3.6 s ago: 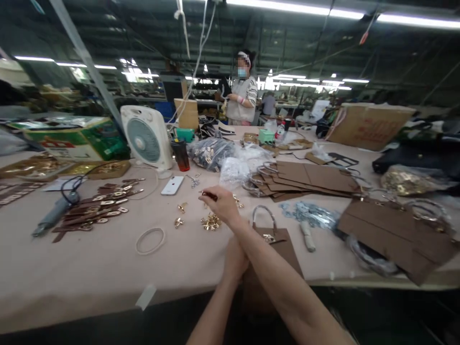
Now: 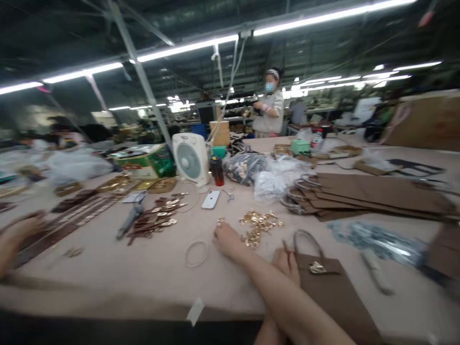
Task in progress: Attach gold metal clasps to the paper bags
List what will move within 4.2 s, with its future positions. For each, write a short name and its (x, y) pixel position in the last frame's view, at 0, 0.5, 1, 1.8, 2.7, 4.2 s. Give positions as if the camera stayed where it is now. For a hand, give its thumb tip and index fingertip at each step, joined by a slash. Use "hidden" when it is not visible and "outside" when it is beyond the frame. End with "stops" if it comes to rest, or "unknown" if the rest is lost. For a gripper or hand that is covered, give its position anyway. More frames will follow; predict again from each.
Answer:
gold metal clasp: hidden hidden (284, 228) hidden (336, 267) (329, 264)
right hand: (213, 241)/(213, 237) (214, 237)/(212, 239) (287, 230)/(285, 227) (359, 297)/(342, 280) (340, 270)/(338, 268) (338, 270)/(332, 265)

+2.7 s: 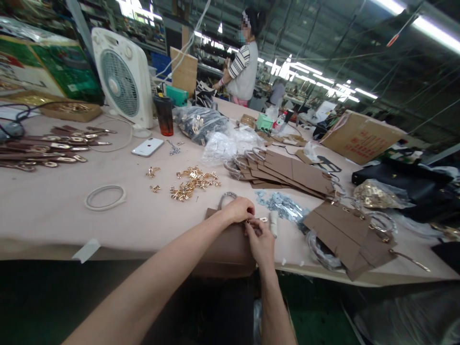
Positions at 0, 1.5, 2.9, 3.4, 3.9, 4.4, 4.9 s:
brown bag with handle and beige lining: (230, 247) (225, 247) (224, 248) (253, 257) (297, 271) (261, 279) (243, 265)
gold metal clasp: (247, 221) (243, 219) (245, 238) hidden hidden hidden hidden
left hand: (251, 215)/(252, 216) (245, 235)/(238, 216) (230, 262)/(241, 261) unknown
right hand: (248, 223)/(248, 222) (247, 224)/(246, 221) (253, 240)/(262, 229) (274, 295)/(298, 281) (245, 318)/(275, 280) (288, 289)/(311, 259) (270, 275)/(270, 258)

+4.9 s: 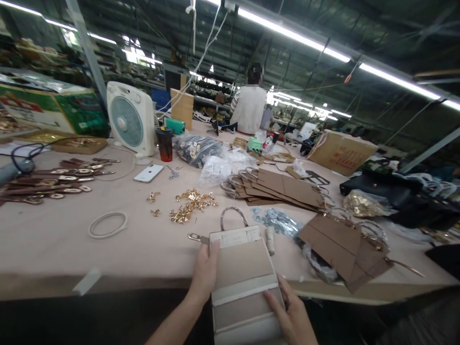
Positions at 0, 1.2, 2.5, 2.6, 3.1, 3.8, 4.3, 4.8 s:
brown bag with handle and beige lining: (243, 283) (238, 277) (239, 296) (239, 297) (238, 293) stops
small silver backing plate: hidden hidden (256, 221) (254, 228) (250, 235) (251, 233) (248, 235) (244, 236)
left hand: (219, 240)/(220, 241) (248, 246)/(248, 233) (251, 245)/(251, 235) (251, 244)/(250, 236) (250, 242)/(249, 236) (250, 239)/(249, 237) (251, 246)/(247, 232) (249, 245)/(246, 232)
right hand: (269, 291)/(268, 274) (264, 296)/(265, 277) (257, 224)/(254, 222) (255, 229)/(254, 228) (254, 233)/(252, 233) (252, 232)/(251, 233) (251, 234)/(250, 235) (246, 234)/(244, 233)

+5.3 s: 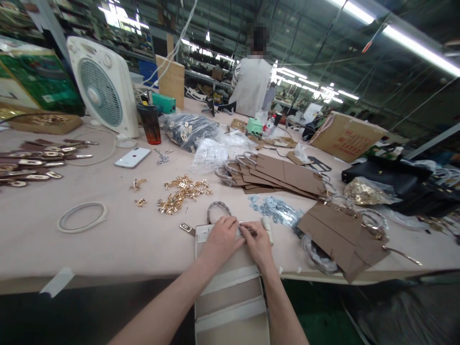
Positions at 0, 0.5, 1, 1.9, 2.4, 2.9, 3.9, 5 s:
left hand: (243, 239)/(242, 224) (239, 242)/(239, 225) (240, 239)/(237, 219) (237, 238)/(242, 227) (235, 239)/(242, 231) (232, 239)/(240, 230) (238, 229)/(240, 227) (245, 236)/(246, 234)

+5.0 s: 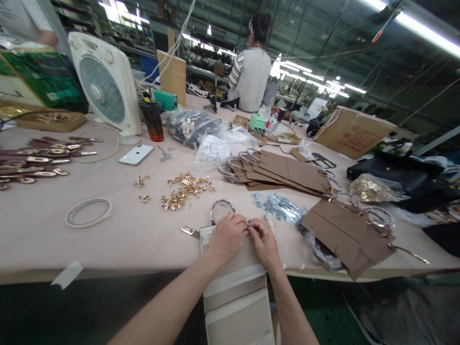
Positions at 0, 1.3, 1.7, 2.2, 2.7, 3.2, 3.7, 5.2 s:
brown bag with handle and beige lining: (234, 286) (235, 281) (238, 270) (235, 283) (232, 285) (231, 272) (232, 275) (229, 287)
small silver backing plate: hidden hidden hidden hidden hidden (267, 203) (261, 205) (233, 228)
left hand: (248, 232)/(249, 230) (244, 233)/(247, 225) (234, 238)/(241, 225) (220, 242)/(224, 229) (228, 238)/(227, 225) (226, 235)/(226, 223) (226, 235)/(226, 223) (225, 231)/(226, 230)
right hand: (251, 227)/(248, 228) (247, 226)/(245, 224) (273, 213)/(271, 208) (259, 206)/(257, 203) (252, 211)/(251, 208) (266, 201)/(267, 202) (263, 203)/(263, 204) (236, 227)/(235, 229)

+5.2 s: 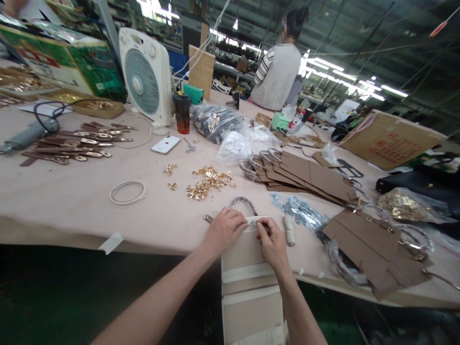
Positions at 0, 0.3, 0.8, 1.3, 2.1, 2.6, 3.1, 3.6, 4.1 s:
brown bag with handle and beige lining: (250, 280) (250, 279) (250, 276) (251, 278) (256, 268) (256, 260) (254, 279) (248, 284) (242, 283)
small silver backing plate: (255, 224) (255, 224) (260, 223) (247, 227) (250, 223) (250, 226) (249, 227) (246, 230) hidden
small silver backing plate: hidden hidden hidden hidden hidden hidden (275, 197) (255, 220) (241, 223)
left hand: (248, 226)/(248, 225) (249, 226)/(250, 225) (248, 230)/(251, 223) (251, 238)/(251, 222) (252, 235)/(253, 221) (249, 235)/(252, 221) (251, 240)/(251, 221) (236, 243)/(234, 225) (233, 235)/(233, 231)
right hand: (259, 224)/(257, 225) (260, 225)/(258, 226) (265, 224)/(262, 224) (253, 226)/(250, 226) (260, 221)/(257, 218) (278, 202)/(274, 199) (274, 199)/(274, 200) (259, 224)/(258, 219) (244, 226)/(244, 222)

